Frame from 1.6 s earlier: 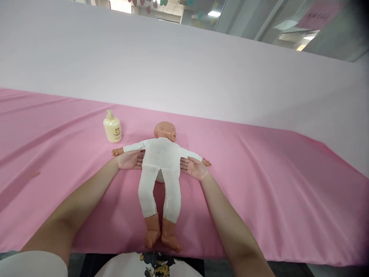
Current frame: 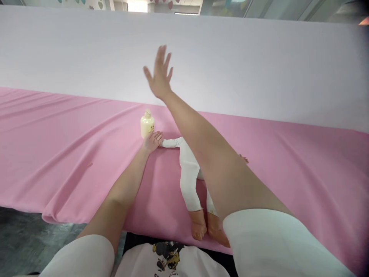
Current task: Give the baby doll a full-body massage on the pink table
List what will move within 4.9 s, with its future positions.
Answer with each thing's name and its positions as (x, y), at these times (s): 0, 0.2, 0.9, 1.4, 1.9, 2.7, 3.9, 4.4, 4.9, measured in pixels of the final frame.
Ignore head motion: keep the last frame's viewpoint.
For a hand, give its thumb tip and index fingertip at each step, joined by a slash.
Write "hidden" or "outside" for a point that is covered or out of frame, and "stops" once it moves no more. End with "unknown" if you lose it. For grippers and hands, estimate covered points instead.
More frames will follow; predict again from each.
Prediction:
right hand: (146, 69)/(158, 50) (128, 104)/(134, 92) (135, 136)/(131, 123) (149, 144)/(155, 134) (146, 142)/(151, 131) (150, 145)/(153, 145) (194, 133)/(205, 122) (202, 127)/(198, 123) (201, 129)/(198, 123)

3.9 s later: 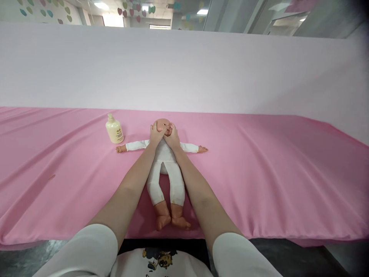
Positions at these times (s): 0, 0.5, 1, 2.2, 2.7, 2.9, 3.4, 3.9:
left hand: (167, 128)/(156, 121) (161, 126)/(162, 123) (159, 125)/(159, 121) (159, 125)/(157, 120) (164, 129)/(164, 123) (157, 126)/(156, 122) (156, 127)/(158, 122) (160, 130)/(160, 124)
right hand: (161, 133)/(170, 122) (165, 127)/(165, 124) (165, 129)/(165, 123) (171, 126)/(170, 125) (166, 129)/(166, 123) (169, 128)/(170, 125) (167, 130)/(170, 123) (166, 132)/(165, 124)

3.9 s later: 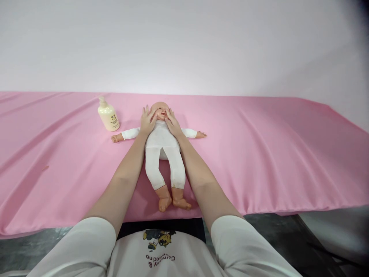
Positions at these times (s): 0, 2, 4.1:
left hand: (158, 115)/(157, 109) (157, 114)/(149, 108) (155, 120)/(154, 107)

